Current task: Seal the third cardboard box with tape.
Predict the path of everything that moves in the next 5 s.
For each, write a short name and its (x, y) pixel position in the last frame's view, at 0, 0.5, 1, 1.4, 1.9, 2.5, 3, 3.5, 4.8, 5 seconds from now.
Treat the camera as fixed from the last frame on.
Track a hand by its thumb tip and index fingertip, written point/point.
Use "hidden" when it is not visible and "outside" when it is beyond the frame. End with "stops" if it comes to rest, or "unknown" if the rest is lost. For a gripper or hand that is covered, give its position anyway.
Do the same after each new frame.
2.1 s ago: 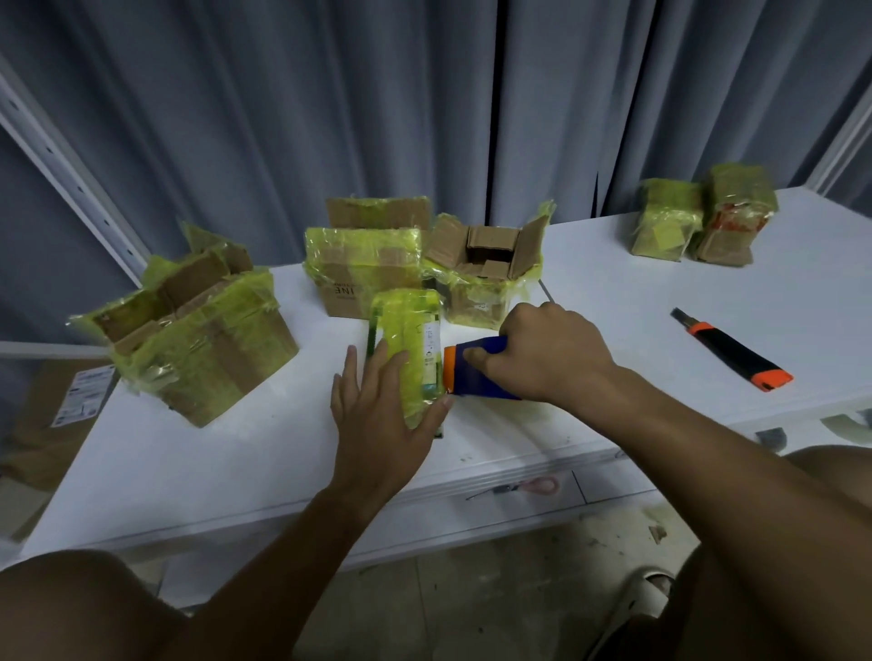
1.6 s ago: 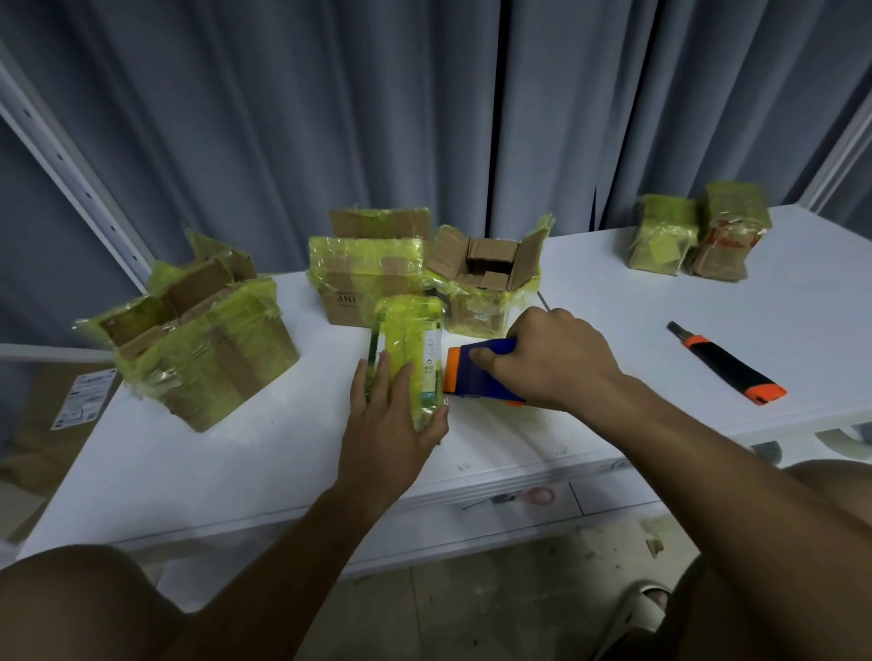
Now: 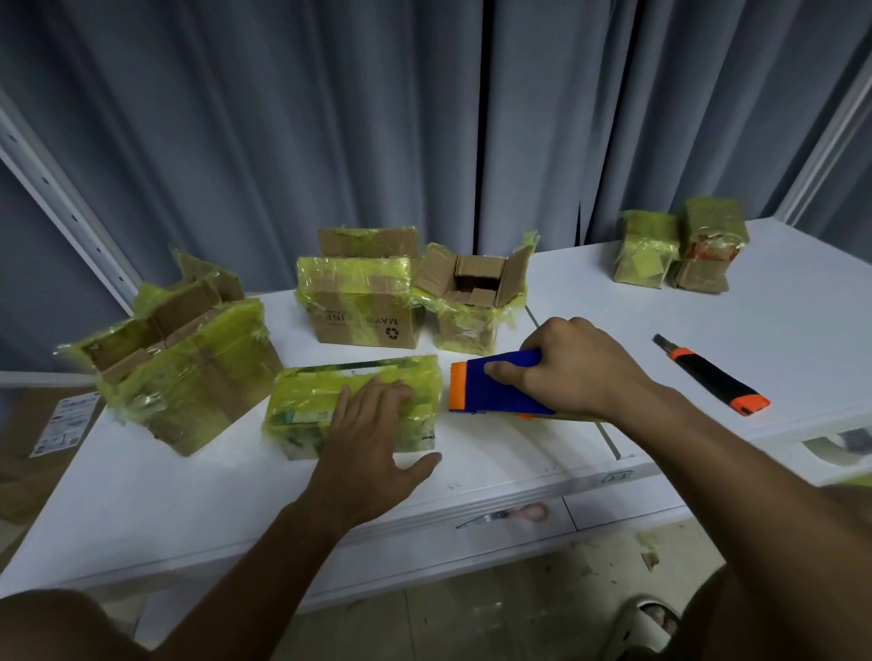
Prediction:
blue and orange tape dispenser: (515, 390) (538, 390) (510, 406) (482, 399) (471, 403) (491, 392) (469, 400) (461, 422) (476, 433) (478, 432)
green and white taped box: (352, 405) (365, 397) (396, 387) (398, 398) stops
left hand: (437, 456)/(413, 400) (412, 442)/(421, 401) (370, 449)/(399, 429) (377, 411)/(396, 398) (394, 421)/(412, 421) (390, 407)/(412, 401) (385, 413)/(401, 403) (371, 426)/(383, 437) (356, 433)/(335, 421) (355, 436)/(327, 430)
right hand: (489, 357)/(538, 382) (505, 352)/(542, 371) (477, 366)/(509, 391) (457, 362)/(476, 383) (454, 370)/(465, 392) (482, 354)/(487, 379) (461, 362)/(472, 391) (453, 383)/(469, 412) (454, 398)/(479, 426) (450, 398)/(478, 424)

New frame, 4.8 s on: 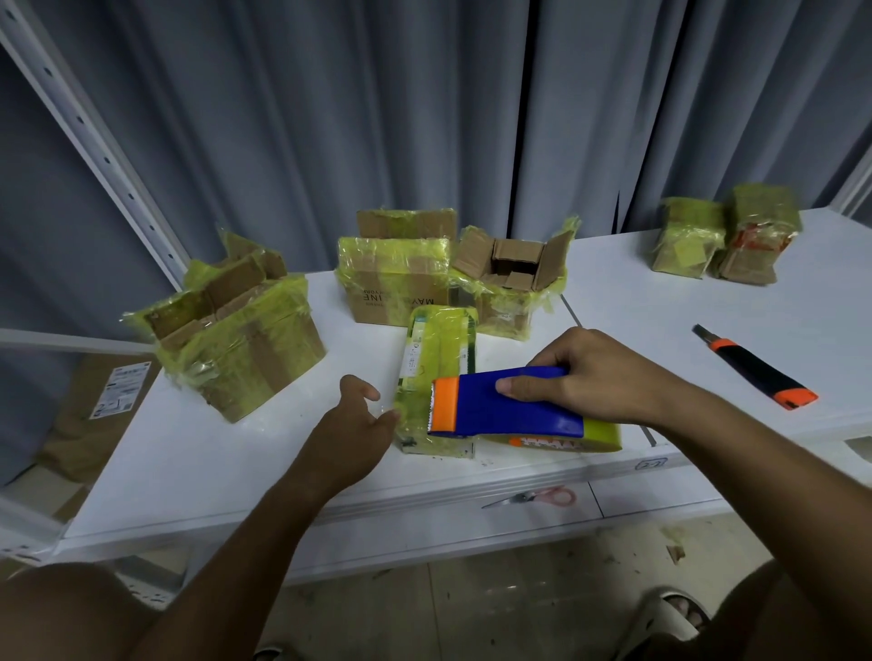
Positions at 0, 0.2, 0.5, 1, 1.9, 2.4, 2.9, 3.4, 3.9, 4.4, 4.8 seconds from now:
blue and orange tape dispenser: (518, 409) (518, 409) (521, 408) (522, 411) (572, 412) (594, 418) (513, 385) (528, 391) (545, 399) (623, 363) (792, 317)
green and white taped box: (436, 376) (436, 376) (436, 376) (439, 375) (447, 372) (449, 369) (449, 369) (449, 363) (457, 370) (546, 330) (714, 266)
left hand: (396, 407)/(375, 395) (394, 410)/(367, 403) (410, 419)/(413, 408) (407, 428)/(410, 414) (458, 423)/(461, 387) (461, 421)/(464, 390) (465, 420)/(470, 390) (492, 406)/(446, 373) (493, 418)/(441, 352) (595, 374)/(552, 308) (773, 320)/(719, 247)
right hand: (498, 373)/(519, 404) (493, 374)/(517, 401) (496, 371)/(529, 402) (506, 377)/(525, 407) (548, 379)/(576, 410) (580, 394)/(600, 417) (507, 366)/(545, 376) (517, 365)/(567, 382) (530, 370)/(578, 385) (610, 333)/(662, 354) (780, 281)/(850, 302)

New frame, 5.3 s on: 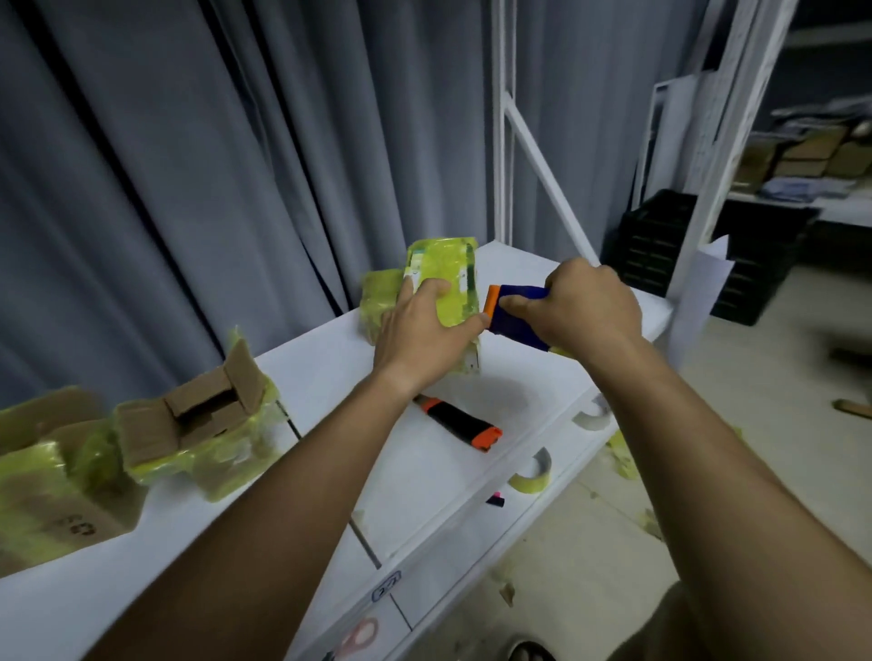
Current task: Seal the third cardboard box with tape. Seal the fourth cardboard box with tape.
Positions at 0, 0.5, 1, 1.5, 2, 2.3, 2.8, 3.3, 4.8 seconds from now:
blue and orange tape dispenser: (525, 318) (560, 295) (567, 311) (568, 311) (527, 326) (467, 345) (365, 381) (295, 391) (244, 494)
green and white taped box: (444, 289) (484, 266) (492, 273) (497, 281) stops
small cardboard box with white label: (204, 428) (204, 428) (204, 428) (204, 428) (204, 428) (204, 428) (204, 428) (218, 427) (137, 545)
left hand: (488, 309)/(448, 282) (522, 275)/(493, 265) (526, 280)/(499, 271) (522, 284)/(502, 279) (477, 305)/(471, 308) (427, 341)/(423, 330) (286, 361)/(280, 344) (236, 432)/(243, 423) (118, 574)/(147, 564)
right hand: (504, 294)/(550, 303) (550, 282)/(584, 286) (562, 293)/(590, 304) (560, 292)/(590, 299) (514, 304)/(550, 304) (447, 325)/(490, 320) (333, 367)/(385, 351) (260, 376)/(315, 352) (179, 494)/(247, 452)

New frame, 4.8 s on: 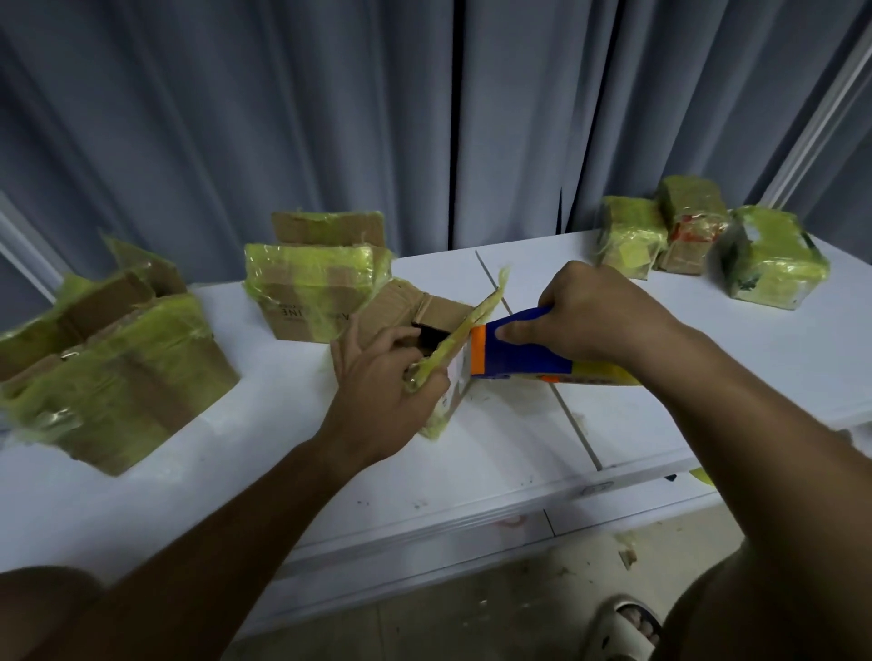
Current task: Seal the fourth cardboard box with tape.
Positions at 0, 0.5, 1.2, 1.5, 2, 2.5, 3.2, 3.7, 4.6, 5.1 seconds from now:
blue and orange tape dispenser: (538, 352) (532, 352) (543, 362) (582, 362) (586, 326) (533, 328) (522, 328) (521, 330) (490, 331) (489, 332)
small cardboard box with white label: (416, 357) (420, 357) (423, 351) (445, 358) (460, 370) (471, 400) stops
left hand: (436, 369)/(434, 374) (410, 367)/(368, 307) (408, 368)/(376, 293) (407, 366)/(407, 295) (410, 367)/(446, 327) (395, 368)/(438, 362) (427, 337)/(445, 341) (416, 345)/(426, 347) (402, 369)/(401, 376) (419, 367)/(425, 371)
right hand: (493, 327)/(543, 317) (486, 329)/(537, 310) (494, 335)/(544, 322) (527, 322)/(575, 331) (549, 261)/(583, 278) (502, 255)/(534, 274) (488, 262)/(519, 278) (487, 261)/(521, 276) (450, 255)/(483, 281) (443, 261)/(479, 281)

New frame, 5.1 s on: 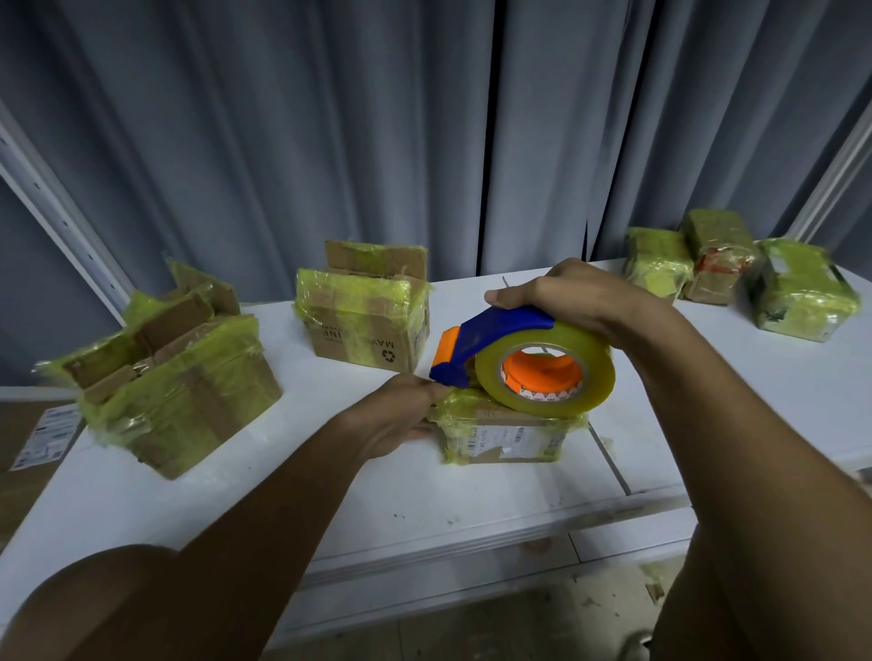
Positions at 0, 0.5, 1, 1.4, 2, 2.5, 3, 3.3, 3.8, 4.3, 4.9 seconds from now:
blue and orange tape dispenser: (525, 357) (531, 359) (585, 350) (586, 351) (631, 356) (624, 377) (627, 391) (669, 403) (616, 427) (590, 421) (593, 421)
small cardboard box with white label: (501, 425) (501, 425) (509, 416) (514, 414) (471, 403) stops
left hand: (455, 387)/(460, 392) (447, 391)/(453, 392) (455, 370)/(461, 348) (497, 421)/(481, 354) (436, 416)/(434, 352) (487, 439)/(486, 355) (515, 431)/(511, 366) stops
right hand: (485, 292)/(516, 309) (495, 305)/(526, 319) (557, 291)/(580, 306) (560, 285)/(582, 304) (603, 300)/(628, 321) (595, 324)/(615, 347) (612, 345)/(622, 365) (666, 364)/(661, 382) (575, 384)/(622, 390) (557, 366)/(586, 361) (564, 362)/(588, 362)

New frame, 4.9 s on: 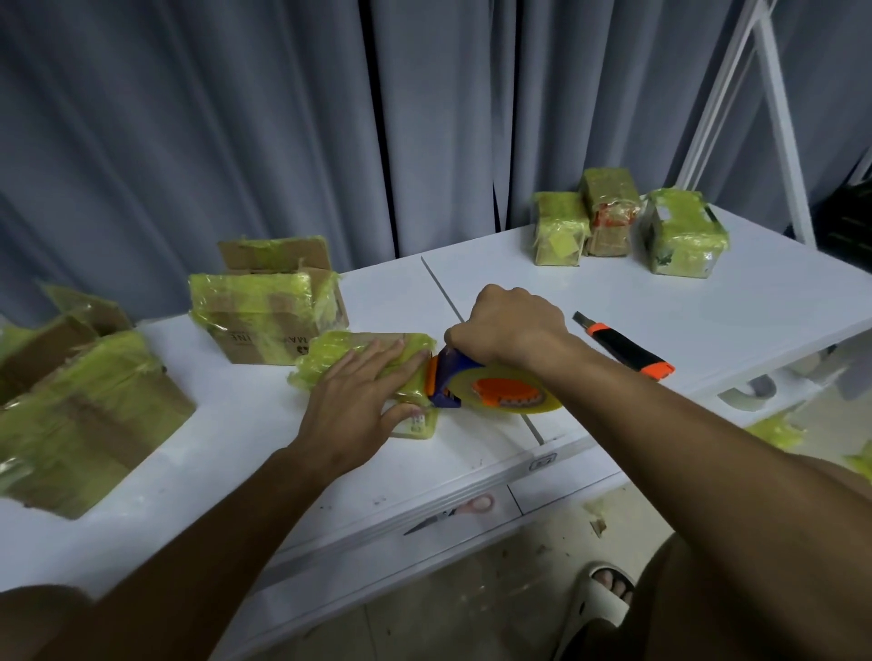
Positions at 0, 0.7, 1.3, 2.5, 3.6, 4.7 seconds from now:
blue and orange tape dispenser: (490, 382) (512, 363) (525, 351) (447, 340) (433, 352) (472, 362)
small cardboard box with white label: (369, 383) (372, 382) (377, 375) (366, 404) stops
left hand: (421, 401)/(419, 346) (442, 388)/(427, 357) (419, 393)/(417, 368) (357, 356)/(381, 362) (344, 378)/(362, 381) (356, 393)/(347, 407)
right hand: (458, 330)/(480, 327) (476, 317)/(509, 312) (478, 307)/(518, 311) (415, 286)/(437, 317) (409, 304)/(423, 325) (452, 321)/(465, 342)

